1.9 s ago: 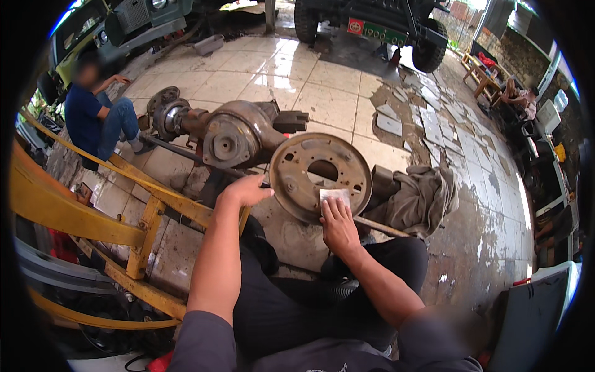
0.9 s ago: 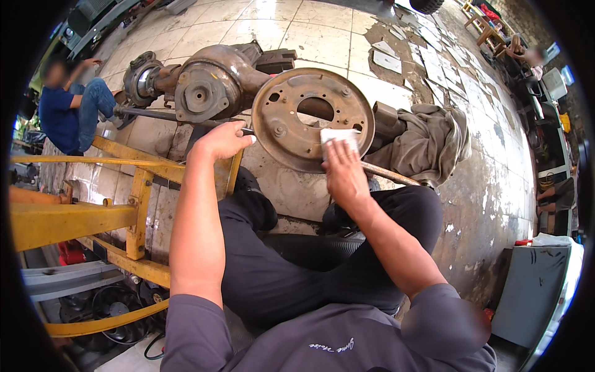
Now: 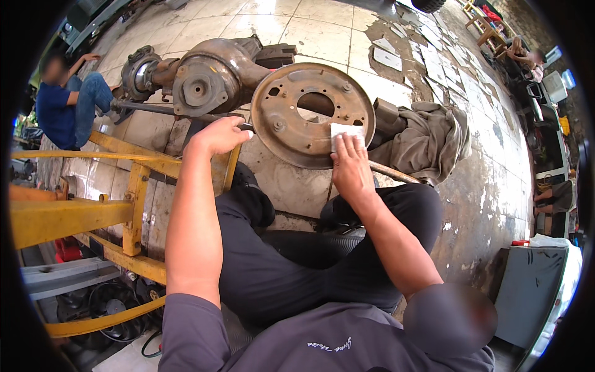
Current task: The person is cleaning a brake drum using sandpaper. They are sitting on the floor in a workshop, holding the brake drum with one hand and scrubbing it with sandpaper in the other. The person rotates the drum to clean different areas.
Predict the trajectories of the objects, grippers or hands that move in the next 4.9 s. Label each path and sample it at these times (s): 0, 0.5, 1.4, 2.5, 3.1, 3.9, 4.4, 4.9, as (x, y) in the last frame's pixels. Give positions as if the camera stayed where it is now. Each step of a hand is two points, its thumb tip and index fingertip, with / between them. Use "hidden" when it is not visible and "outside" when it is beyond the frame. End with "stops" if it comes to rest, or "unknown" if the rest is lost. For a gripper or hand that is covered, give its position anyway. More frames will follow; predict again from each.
sandpaper sheet, reddish with white back: (347, 136) (345, 135) (338, 139) (360, 142) (341, 147) (340, 146) (337, 142) (341, 136)
right hand: (332, 157)/(338, 137) (331, 157)/(336, 137) (326, 161)/(330, 141) (344, 156)/(351, 141) (326, 170)/(330, 147) (329, 167)/(333, 144) (324, 163)/(329, 141) (325, 154)/(331, 134)

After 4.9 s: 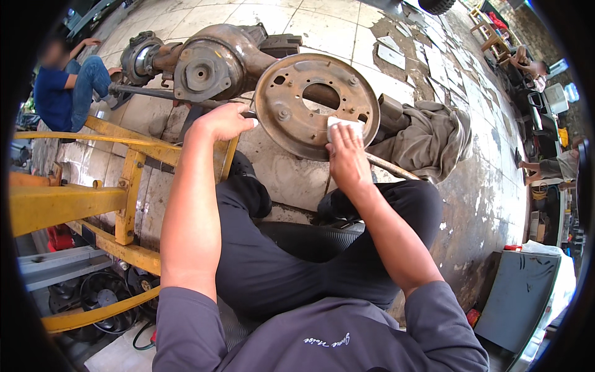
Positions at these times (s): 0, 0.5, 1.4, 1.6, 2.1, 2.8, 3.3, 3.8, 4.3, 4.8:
sandpaper sheet, reddish with white back: (345, 128) (344, 127) (335, 136) (344, 130) (346, 129) (345, 127) (347, 129) (346, 129) (343, 130) (339, 126)
right hand: (328, 146)/(335, 126) (326, 148)/(331, 127) (320, 157)/(326, 135) (326, 151)/(333, 130) (329, 149)/(336, 129) (328, 146)/(334, 126) (329, 148)/(336, 128) (331, 147)/(338, 127) (330, 148)/(336, 129) (326, 146)/(329, 126)

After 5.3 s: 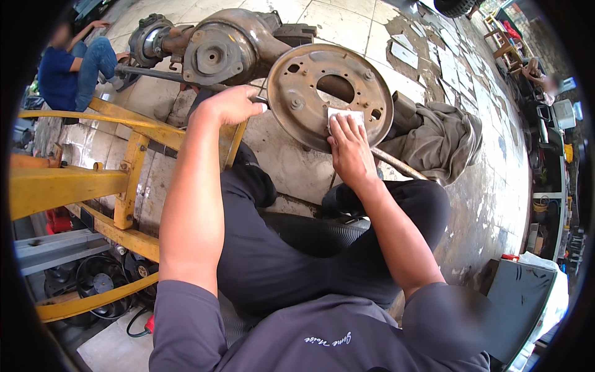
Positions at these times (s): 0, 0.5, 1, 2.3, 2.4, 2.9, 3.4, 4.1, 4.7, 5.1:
sandpaper sheet, reddish with white back: (346, 119) (360, 121) (360, 120) (419, 84) (418, 88) (417, 85) (414, 81) (412, 100) (381, 83) (303, 61)
wooden-handled wire brush: hidden hidden hidden hidden hidden hidden hidden (302, 172) (291, 136) (290, 110)
left hand: (266, 109)/(258, 98) (266, 113)/(256, 93) (272, 111)/(264, 96) (284, 152)/(276, 141) (295, 158)/(289, 146) (317, 155)/(308, 149) (313, 155)/(304, 152) (282, 174)/(272, 169) (259, 108)/(259, 107) (258, 83)/(258, 92)
right hand: (332, 141)/(334, 121) (343, 137)/(349, 118) (347, 137)/(352, 119) (419, 93)/(421, 85) (426, 99)/(426, 93) (428, 94)/(424, 89) (429, 95)/(423, 90) (430, 89)/(417, 91) (392, 65)/(384, 69) (321, 43)/(329, 43)

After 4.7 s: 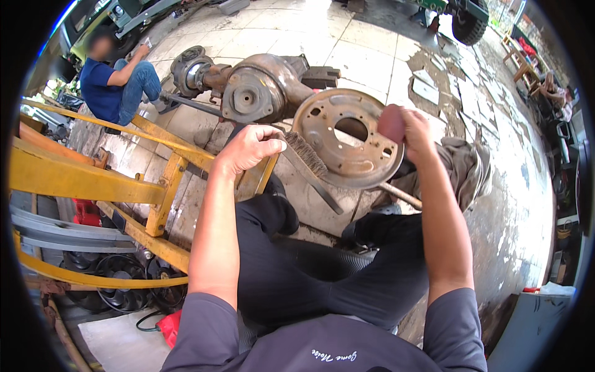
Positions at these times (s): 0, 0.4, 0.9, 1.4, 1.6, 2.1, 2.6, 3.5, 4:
sandpaper sheet, reddish with white back: (391, 124) (325, 105) (319, 103) stops
wooden-handled wire brush: (310, 171) (309, 149) (354, 127) (377, 155) (376, 141) (369, 124) (378, 148) (402, 168) (407, 171)
left hand: (283, 147)/(284, 145) (283, 125)/(284, 133) (323, 104)/(321, 119) (307, 110)/(296, 116) (297, 114)/(286, 120) (296, 114)/(285, 118) (291, 115)/(279, 116) (291, 119)/(281, 119) (291, 122)/(281, 122)
right hand: (402, 106)/(396, 109) (340, 88)/(348, 87) (380, 153)/(383, 119) (395, 177)/(399, 158) (395, 165)/(401, 148) (384, 153)/(391, 136) (393, 168)/(400, 149) (413, 183)/(412, 160) (415, 188)/(415, 164)

